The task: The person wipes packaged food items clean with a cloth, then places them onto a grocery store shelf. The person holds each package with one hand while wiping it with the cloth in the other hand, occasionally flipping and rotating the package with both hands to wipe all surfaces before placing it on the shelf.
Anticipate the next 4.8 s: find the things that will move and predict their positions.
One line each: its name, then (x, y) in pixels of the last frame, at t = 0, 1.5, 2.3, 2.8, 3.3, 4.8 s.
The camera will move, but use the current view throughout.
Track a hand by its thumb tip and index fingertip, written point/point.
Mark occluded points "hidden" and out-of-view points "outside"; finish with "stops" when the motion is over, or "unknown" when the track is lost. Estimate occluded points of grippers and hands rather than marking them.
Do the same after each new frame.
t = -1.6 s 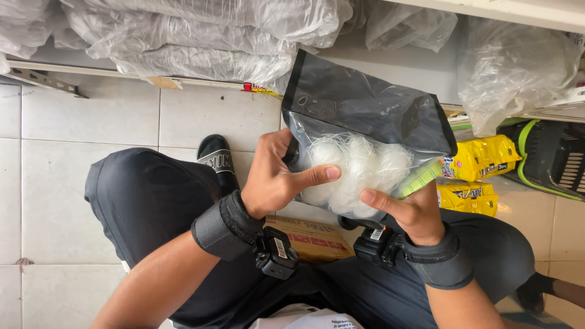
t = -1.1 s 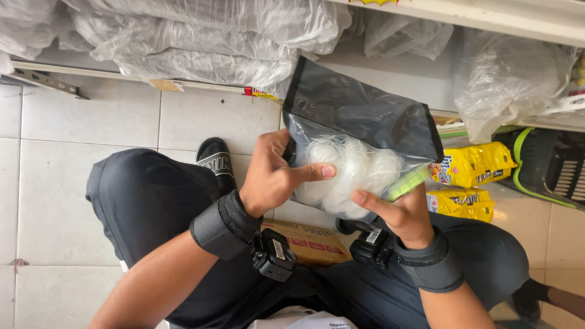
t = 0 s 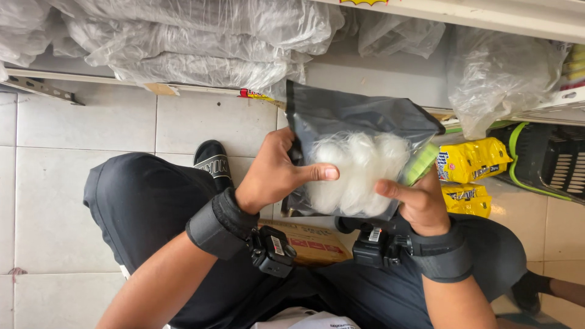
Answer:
black and clear pack of white noodles: (356, 151) (366, 148) (370, 141) (361, 133) (363, 130) (340, 150)
green striped cloth: (420, 164) (423, 156) (428, 157) (418, 161) (415, 163) (396, 172)
left hand: (335, 174)/(328, 149) (343, 200)/(329, 171) (342, 187)/(318, 165) (339, 178)/(323, 150) (342, 184)/(316, 127) (320, 181)/(313, 135)
right hand: (376, 186)/(379, 145) (396, 169)/(396, 134) (387, 161)/(399, 129) (376, 189)/(382, 135) (364, 184)/(379, 141) (354, 196)/(356, 146)

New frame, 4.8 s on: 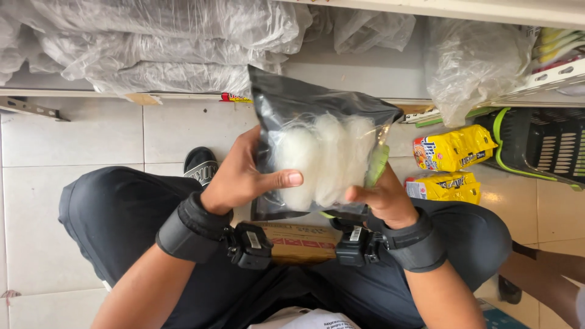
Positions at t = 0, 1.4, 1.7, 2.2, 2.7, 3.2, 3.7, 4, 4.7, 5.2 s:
black and clear pack of white noodles: (322, 146) (311, 182) (321, 156) (289, 159) (280, 154) (358, 132) (296, 182) (250, 168) (287, 189) (327, 213)
green striped cloth: (378, 164) (340, 130) (298, 175) (349, 142) (343, 159) (413, 176) (330, 179) (293, 179) (331, 193) (322, 122)
left hand: (303, 178)/(295, 134) (300, 163)/(317, 158) (295, 210)/(310, 183) (273, 153)/(284, 159) (243, 137)/(265, 135) (290, 141)/(287, 119) (276, 158)/(301, 163) (276, 184)/(299, 172) (254, 129)/(289, 140) (296, 163)/(303, 187)
right hand: (339, 191)/(339, 142) (347, 157)/(346, 125) (269, 224)/(270, 189) (345, 179)/(355, 142) (320, 213)/(342, 174) (367, 170)/(394, 158) (308, 203)/(303, 163) (283, 243)/(278, 208) (284, 251)/(279, 220) (347, 236)/(332, 174)

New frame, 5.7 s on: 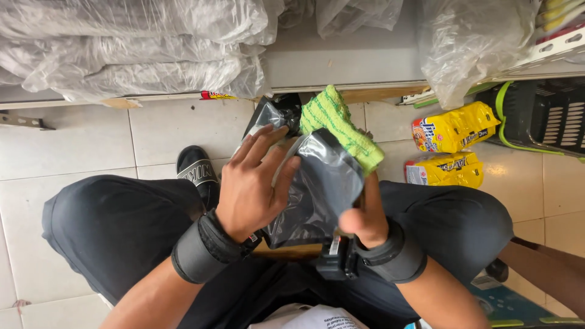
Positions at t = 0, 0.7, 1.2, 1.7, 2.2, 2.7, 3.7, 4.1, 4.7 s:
black and clear pack of white noodles: (311, 187) (261, 150) (253, 156) (244, 149) (295, 187) (298, 190) (356, 208) (331, 260) outside
green striped cloth: (340, 126) (325, 206) (298, 170) (293, 196) (323, 201) (358, 203) (432, 181) (354, 226) (576, 161)
left hand: (293, 158)/(292, 139) (223, 116)/(226, 121) (215, 131)/(228, 145) (205, 147)/(200, 134) (277, 186)/(277, 156) (256, 167)/(265, 162) (301, 242)/(317, 205) (303, 268)/(317, 227) unknown
right hand: (368, 205)/(342, 146) (311, 229)/(315, 210) (301, 192)/(298, 175) (288, 217)/(291, 175) (304, 213)/(311, 178) (343, 201)/(359, 134) (412, 181)/(405, 142) (330, 233)/(307, 202) outside

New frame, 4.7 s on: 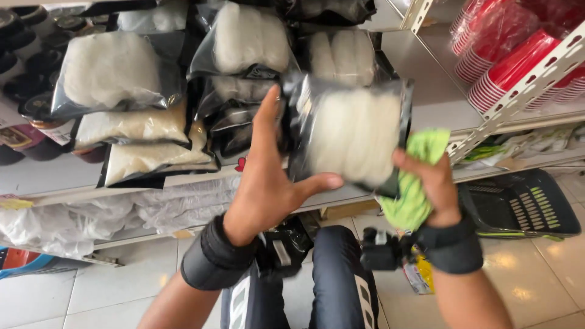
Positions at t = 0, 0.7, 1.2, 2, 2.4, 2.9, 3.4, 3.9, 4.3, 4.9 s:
black and clear pack of white noodles: (352, 135) (353, 67) (353, 25) (350, 20) (369, 18) (373, 19) (368, 13) (346, 32) stops
black and clear pack of white noodles: (294, 235) (294, 235) (294, 235) (294, 235) (294, 235) (294, 235) (294, 235) (294, 235) (294, 235) (307, 232)
green striped cloth: (413, 178) (489, 160) (420, 258) (413, 270) (399, 266) (364, 267) (370, 262) (383, 273) (388, 217) (339, 242)
right hand: (398, 160)/(399, 145) (512, 120)/(480, 115) (418, 234)/(400, 223) (413, 254)/(409, 231) (395, 248)/(386, 234) (364, 266)/(365, 237) (368, 260)/(367, 234) (379, 257)/(379, 240) (384, 213)/(382, 199) (348, 250)/(340, 241)

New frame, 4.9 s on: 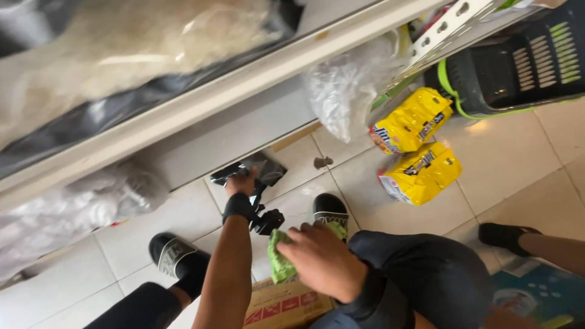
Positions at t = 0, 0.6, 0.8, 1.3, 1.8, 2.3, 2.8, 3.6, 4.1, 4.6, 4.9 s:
black and clear pack of white noodles: (253, 172) (224, 216) (213, 257) outside outside outside (182, 316) outside outside outside outside
green striped cloth: (285, 254) (273, 260) (274, 230) outside (318, 311) (306, 305) outside outside outside outside outside
left hand: (256, 169)/(246, 176) (224, 219)/(217, 228) (198, 266)/(187, 274) outside outside outside/(206, 323) (137, 309)/(182, 284) outside outside outside outside
right hand: (300, 262)/(286, 252) (297, 262)/(282, 251) (283, 246)/(274, 233) outside (304, 317)/(287, 270) (298, 312)/(311, 288) outside outside outside outside outside

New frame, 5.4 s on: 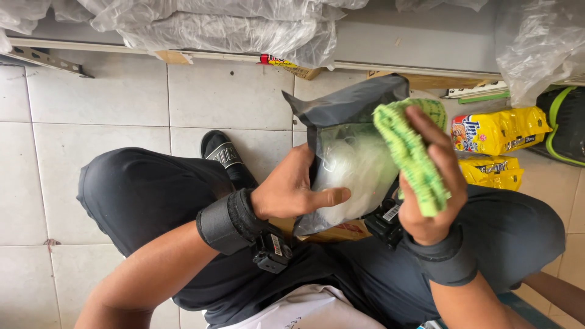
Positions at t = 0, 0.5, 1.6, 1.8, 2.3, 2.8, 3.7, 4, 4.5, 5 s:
black and clear pack of white noodles: (347, 160) (349, 164) (356, 182) (355, 183) (352, 186) (354, 187) (351, 186) stops
green striped cloth: (411, 151) (412, 149) (395, 142) (396, 143) (391, 145) (388, 145) stops
left hand: (345, 194)/(349, 161) (326, 198)/(338, 183) (348, 191)/(359, 164) (348, 192)/(355, 168) (349, 198)/(350, 176) (347, 197)/(357, 174) (344, 203)/(357, 172) (344, 206)/(359, 170) (345, 204)/(353, 173) (340, 205)/(353, 176)
right hand: (405, 175)/(424, 139) (407, 159)/(417, 130) (371, 182)/(402, 130) (368, 185)/(401, 132) (362, 192)/(391, 131) (366, 190)/(386, 129) stops

